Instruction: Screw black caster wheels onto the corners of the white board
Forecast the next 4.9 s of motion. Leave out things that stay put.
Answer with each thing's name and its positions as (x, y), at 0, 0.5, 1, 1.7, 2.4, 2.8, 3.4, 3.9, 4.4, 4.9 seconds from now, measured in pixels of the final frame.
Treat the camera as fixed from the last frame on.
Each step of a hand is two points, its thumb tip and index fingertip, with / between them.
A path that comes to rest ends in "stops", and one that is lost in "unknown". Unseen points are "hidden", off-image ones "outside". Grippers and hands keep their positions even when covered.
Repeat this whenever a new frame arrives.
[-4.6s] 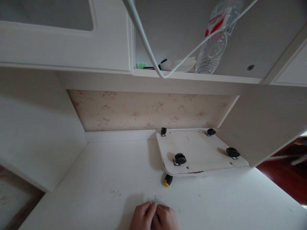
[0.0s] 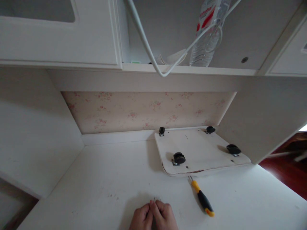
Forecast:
white board with black caster wheels: (198, 150) (198, 150) (198, 150) (199, 151) (185, 169) (181, 174) stops
yellow and black screwdriver: (201, 197) (201, 197) (201, 197) (215, 202) (189, 212) (155, 224) (143, 214) (135, 207) (133, 196) (126, 203)
left hand: (155, 203)/(160, 213) (155, 203)/(157, 216) (159, 175)/(158, 184) (170, 164)/(168, 170) (141, 197)/(142, 203) (130, 207)/(132, 211) (131, 209)/(134, 212) (127, 209)/(130, 203) (136, 209)/(143, 201) (133, 214)/(135, 207)
right hand: (150, 200)/(156, 217) (151, 199)/(154, 215) (205, 206)/(210, 196) (216, 209)/(217, 202) unknown

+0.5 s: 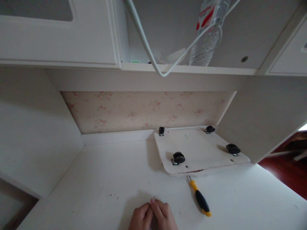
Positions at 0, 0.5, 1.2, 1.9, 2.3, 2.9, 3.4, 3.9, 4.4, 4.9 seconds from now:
white board with black caster wheels: (197, 150) (197, 150) (198, 150) (184, 169) (180, 174) stops
yellow and black screwdriver: (199, 196) (199, 196) (214, 201) (188, 211) (154, 223) (142, 213) (134, 206) (132, 195) (125, 202) (129, 203)
left hand: (154, 202)/(157, 215) (158, 174)/(157, 183) (169, 163)/(168, 169) (141, 196)/(141, 202) (130, 206)/(132, 210) (130, 208)/(133, 211) (127, 208)/(129, 202) (135, 209)/(142, 200) (132, 213)/(135, 206) (136, 211)/(140, 202)
right hand: (151, 198)/(154, 214) (204, 205)/(209, 195) (215, 208)/(216, 201) unknown

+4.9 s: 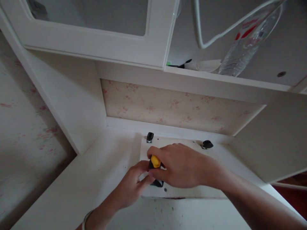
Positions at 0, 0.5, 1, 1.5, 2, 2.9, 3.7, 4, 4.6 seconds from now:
yellow and black screwdriver: (154, 165) (155, 165) (156, 162) (156, 165) (161, 168) (156, 166) (156, 164) (157, 167) (156, 160)
left hand: (155, 175)/(157, 171) (157, 176)/(156, 177) (157, 174)/(157, 173) (158, 176)/(156, 169) (159, 179)/(160, 175) (161, 181)/(159, 171) (162, 181)/(159, 172) (159, 176)/(160, 171) (161, 173)/(158, 166)
right hand: (152, 173)/(155, 165) (152, 165)/(160, 164) (153, 163)/(159, 162) (159, 166)/(158, 159) (156, 174)/(161, 164) (155, 171)/(159, 163) (156, 167)/(159, 163) (156, 177)/(154, 168) (156, 161)/(160, 159)

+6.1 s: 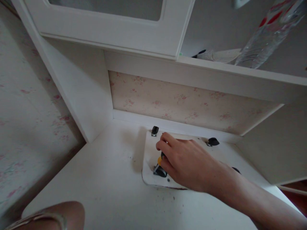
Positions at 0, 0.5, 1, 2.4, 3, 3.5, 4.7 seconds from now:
yellow and black screwdriver: (161, 158) (162, 159) (162, 159) (179, 167) (177, 154) (153, 151) (153, 149)
small dark screw: hidden hidden hidden (131, 157) (122, 155) hidden (120, 153)
right hand: (163, 155)/(162, 154) (164, 157)/(163, 155) (164, 158)/(163, 159) (182, 168)/(177, 171) (177, 150)/(175, 154) (151, 144)/(152, 146) (154, 141)/(153, 142)

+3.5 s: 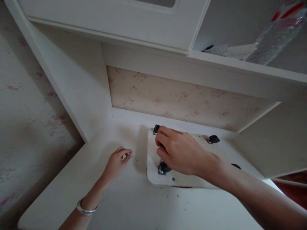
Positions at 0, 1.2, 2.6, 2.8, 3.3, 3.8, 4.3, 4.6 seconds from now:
yellow and black screwdriver: (162, 152) (162, 150) (167, 143) (166, 147) (168, 142) (166, 147) (170, 148) (172, 149)
left hand: (131, 153)/(133, 154) (165, 155)/(163, 156) (169, 153)/(167, 147) (171, 155)/(172, 148) (169, 153)/(169, 148) (172, 157)/(170, 153) (176, 157)/(169, 150) (174, 155)/(173, 151)
right hand: (160, 145)/(160, 147) (162, 141)/(161, 142) (164, 142)/(169, 140) (169, 147)/(166, 145) (165, 144)/(168, 140) (164, 147)/(166, 141) (178, 157)/(179, 137) (173, 144)/(174, 145)

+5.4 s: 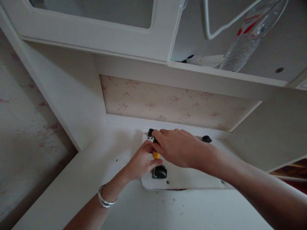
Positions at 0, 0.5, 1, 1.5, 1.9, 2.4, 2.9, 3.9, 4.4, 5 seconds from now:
yellow and black screwdriver: (156, 150) (156, 149) (158, 151) (159, 151) (160, 150) (172, 148) (180, 165) (170, 164) (173, 164) (173, 156)
small dark screw: hidden hidden hidden (153, 170) (153, 169) (140, 160) (123, 160) stops
left hand: (162, 159)/(160, 152) (162, 159)/(161, 154) (160, 159)/(158, 153) (151, 172)/(155, 169) (154, 171)/(155, 170) (139, 160)/(141, 161) (121, 161)/(124, 162) (160, 171)/(164, 159) (172, 170)/(171, 169) (173, 168)/(172, 162)
right hand: (157, 145)/(158, 143) (156, 147)/(156, 145) (156, 143)/(155, 139) (161, 148)/(154, 142) (165, 147)/(156, 145) (179, 145)/(173, 143) (185, 164)/(180, 162) (170, 157)/(168, 157) (180, 165)/(169, 165) (173, 155)/(176, 150)

